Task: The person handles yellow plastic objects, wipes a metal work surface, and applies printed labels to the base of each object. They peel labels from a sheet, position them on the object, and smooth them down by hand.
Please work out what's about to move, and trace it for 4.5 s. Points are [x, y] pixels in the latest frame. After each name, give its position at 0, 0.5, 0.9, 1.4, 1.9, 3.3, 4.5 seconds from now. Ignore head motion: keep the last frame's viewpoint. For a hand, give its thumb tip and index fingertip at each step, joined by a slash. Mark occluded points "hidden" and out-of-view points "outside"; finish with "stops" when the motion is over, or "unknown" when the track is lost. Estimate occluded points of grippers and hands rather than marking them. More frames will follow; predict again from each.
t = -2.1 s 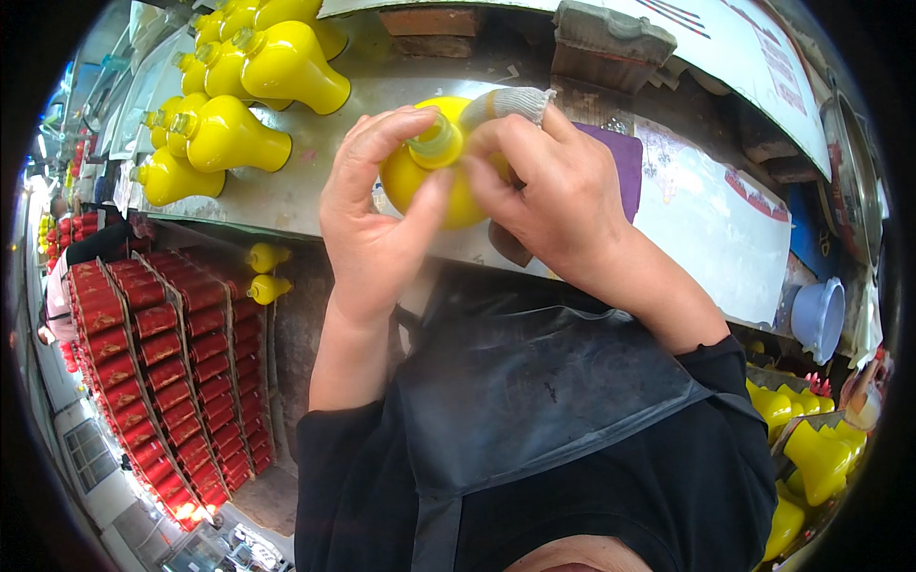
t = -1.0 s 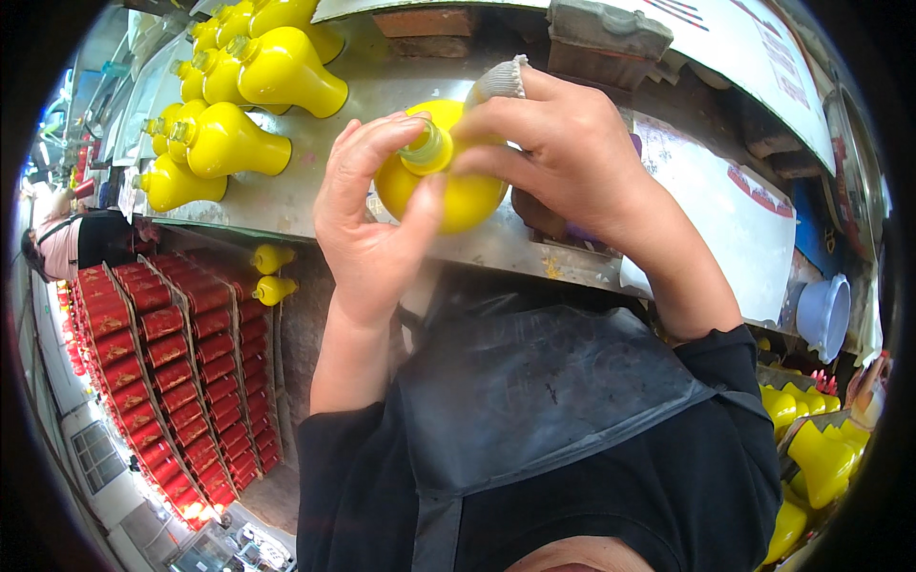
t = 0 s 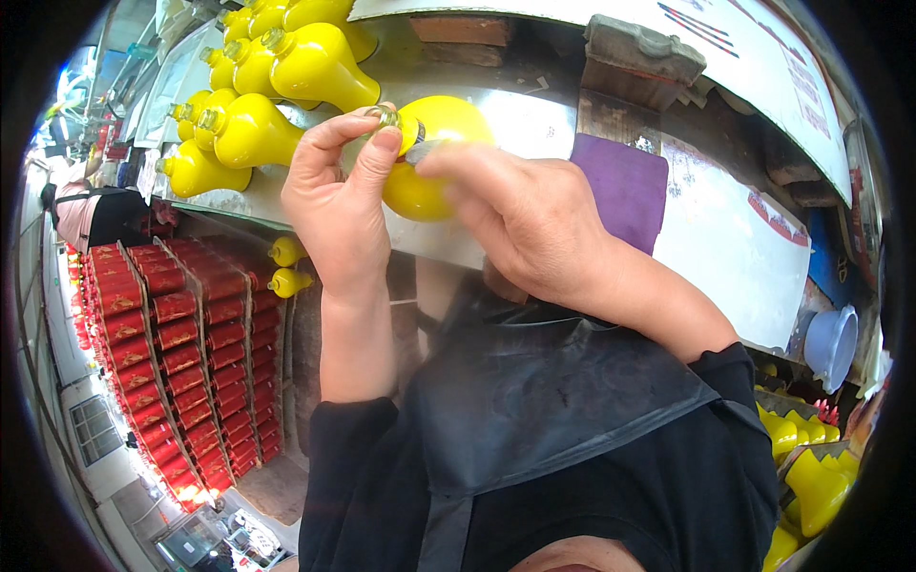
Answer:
yellow vase with decals: [434, 150] [463, 188] [466, 188] [452, 173] [455, 186] [474, 173] [288, 324]
brown scraper: [504, 283] [554, 269] [560, 258] [558, 279] [555, 299] hidden [502, 253]
left hand: [390, 135]/[368, 116] [462, 165]/[440, 151] [459, 168]/[443, 147] [444, 156]/[416, 150] [444, 168]/[417, 154] [459, 157]/[432, 153] [236, 348]/[241, 343]
right hand: [459, 185]/[426, 164] [508, 130]/[490, 120] [499, 108]/[470, 104] [483, 247]/[464, 216] [514, 168]/[497, 148] [482, 257]/[476, 223] [434, 206]/[445, 226]

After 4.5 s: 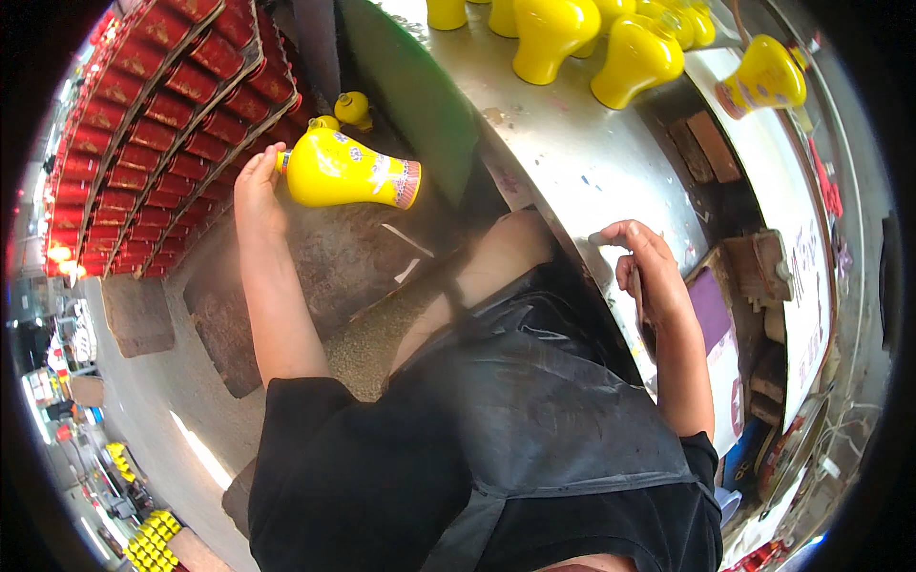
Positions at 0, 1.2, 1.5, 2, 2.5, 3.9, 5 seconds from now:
yellow vase with decals: [343, 172] [295, 167] [293, 167] stops
plain yellow vase: [552, 31] [552, 31] [552, 31] [552, 31] [552, 31] [552, 31] [759, 287]
brown scraper: [637, 293] [641, 297] [642, 298] [642, 291] [643, 292] [620, 301] [688, 363]
left hand: [269, 145]/[278, 145] [277, 171]/[283, 172] [276, 168]/[282, 168] [283, 162]/[284, 166] [284, 173]/[280, 168] [316, 97]/[304, 90] [731, 300]/[735, 253]
right hand: [630, 224]/[605, 238] [616, 236]/[611, 257] [617, 243]/[613, 261] [619, 239]/[614, 261] [620, 240]/[616, 262] [600, 249]/[593, 266] [734, 321]/[759, 308]

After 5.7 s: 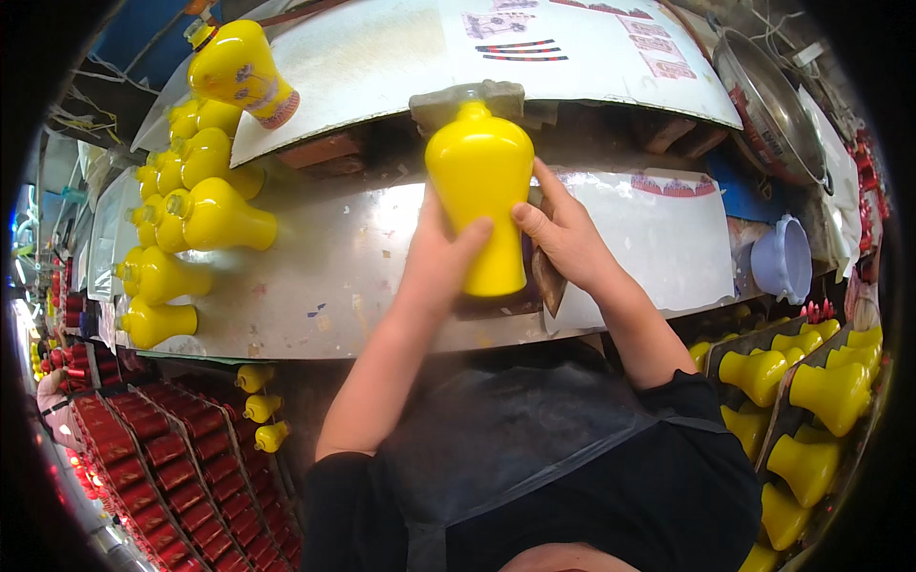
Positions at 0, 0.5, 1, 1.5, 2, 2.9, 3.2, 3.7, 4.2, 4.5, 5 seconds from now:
brown scraper: [548, 282] [544, 280] [564, 270] [769, 215] [779, 245] [682, 253] [661, 252] [667, 251] [683, 252] [668, 215] [597, 247]
left hand: [489, 215]/[457, 170] [492, 217]/[432, 156] [457, 219]/[415, 171] [383, 256]/[366, 223] [371, 277]/[345, 251] [357, 266]/[336, 248] [355, 264]/[334, 249] [361, 264]/[340, 251] [365, 280]/[349, 262] [390, 298]/[369, 272] [398, 295]/[376, 265]
right hand: [516, 208]/[524, 157] [509, 213]/[526, 153] [537, 191]/[523, 167] [797, 176]/[796, 186] [790, 212]/[795, 226] [689, 202]/[693, 189] [675, 209]/[676, 195] [673, 207]/[672, 195] [683, 209]/[686, 195] [629, 159]/[617, 137] [573, 172]/[554, 168]

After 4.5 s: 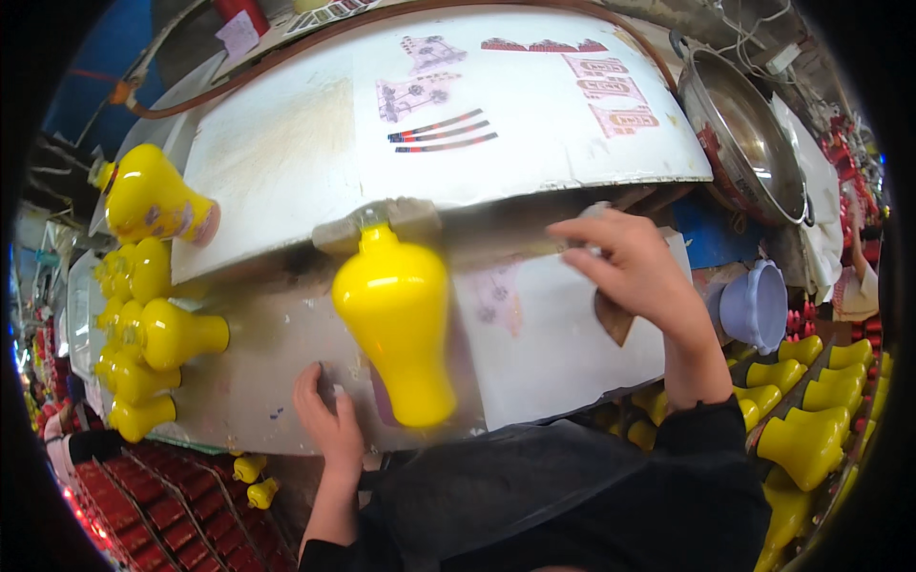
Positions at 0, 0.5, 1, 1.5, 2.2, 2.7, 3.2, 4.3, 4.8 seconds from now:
brown scraper: [614, 316] [531, 366] [552, 416] [587, 360] [582, 358] [576, 381] [578, 373] stops
left hand: [340, 396]/[318, 371] [347, 394]/[323, 367] [351, 390]/[332, 370] [359, 401]/[342, 384] [351, 402]/[343, 391] [354, 405]/[351, 397] [354, 406]/[352, 399] unknown
right hand: [572, 252]/[557, 226] [501, 285]/[483, 276] [529, 355]/[524, 333] [593, 318]/[596, 304] [594, 323]/[601, 327] [582, 323]/[589, 325] [585, 316]/[591, 315] stops

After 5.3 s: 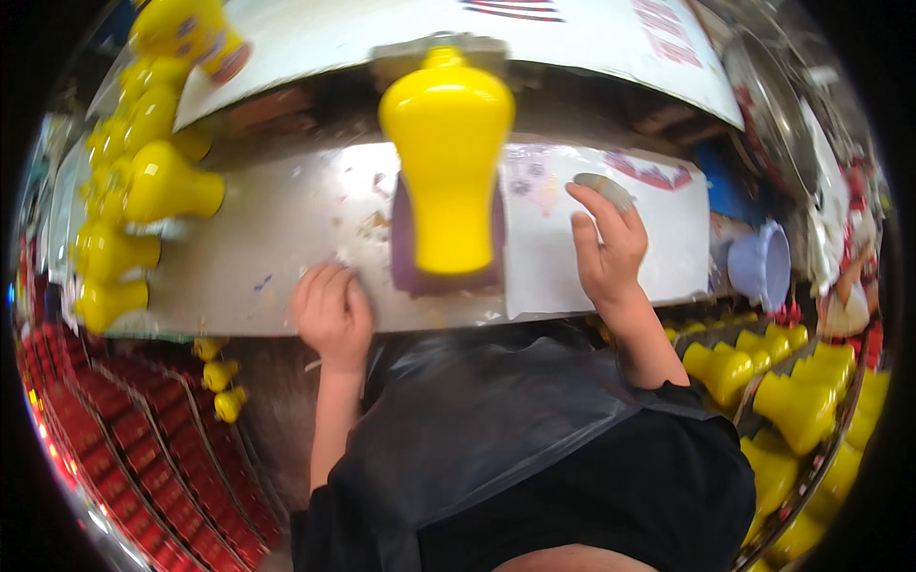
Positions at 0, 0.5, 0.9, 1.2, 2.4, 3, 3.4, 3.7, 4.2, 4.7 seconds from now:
stack of printed decal sheets: hidden hidden [278, 289] [278, 289] [287, 278] [283, 284] [288, 274] [278, 294] [283, 307] [288, 299]
left hand: [348, 280]/[350, 271] [314, 323]/[259, 332] [295, 319]/[277, 320] [295, 291]/[294, 284] [294, 273]/[290, 264] [310, 261]/[311, 249] [311, 257]/[324, 244] [299, 283]/[307, 275] [318, 304]/[310, 291] [315, 316]/[307, 297]
right hand: [575, 213]/[571, 190] [473, 292]/[458, 284] [406, 309]/[377, 303] [396, 309]/[370, 303] [382, 334]/[356, 334] [381, 335]/[353, 336] [381, 337]/[355, 340] [359, 342]/[336, 341] [297, 315]/[294, 291] [309, 270]/[308, 258]

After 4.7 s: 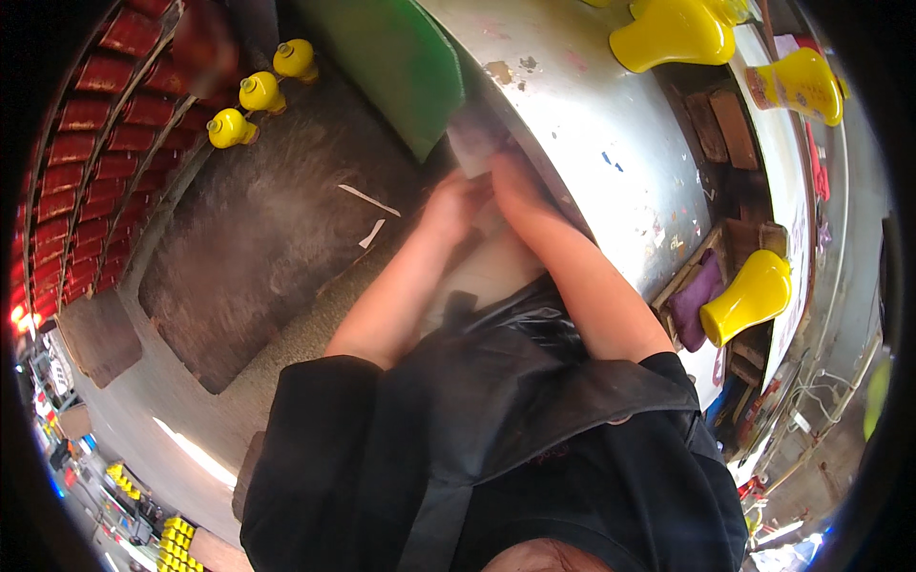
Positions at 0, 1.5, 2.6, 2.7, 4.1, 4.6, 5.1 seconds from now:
stack of printed decal sheets: [475, 140] [483, 157] [490, 161] stops
left hand: [478, 181]/[484, 160] [475, 162]/[489, 153] [472, 166]/[485, 156] [474, 167]/[487, 158] [488, 171]/[499, 167] stops
right hand: [503, 145]/[504, 134] [497, 188]/[507, 161] [503, 220]/[500, 192] [503, 219]/[502, 191] [504, 218]/[509, 186] [500, 223]/[503, 196] [498, 227]/[500, 200]

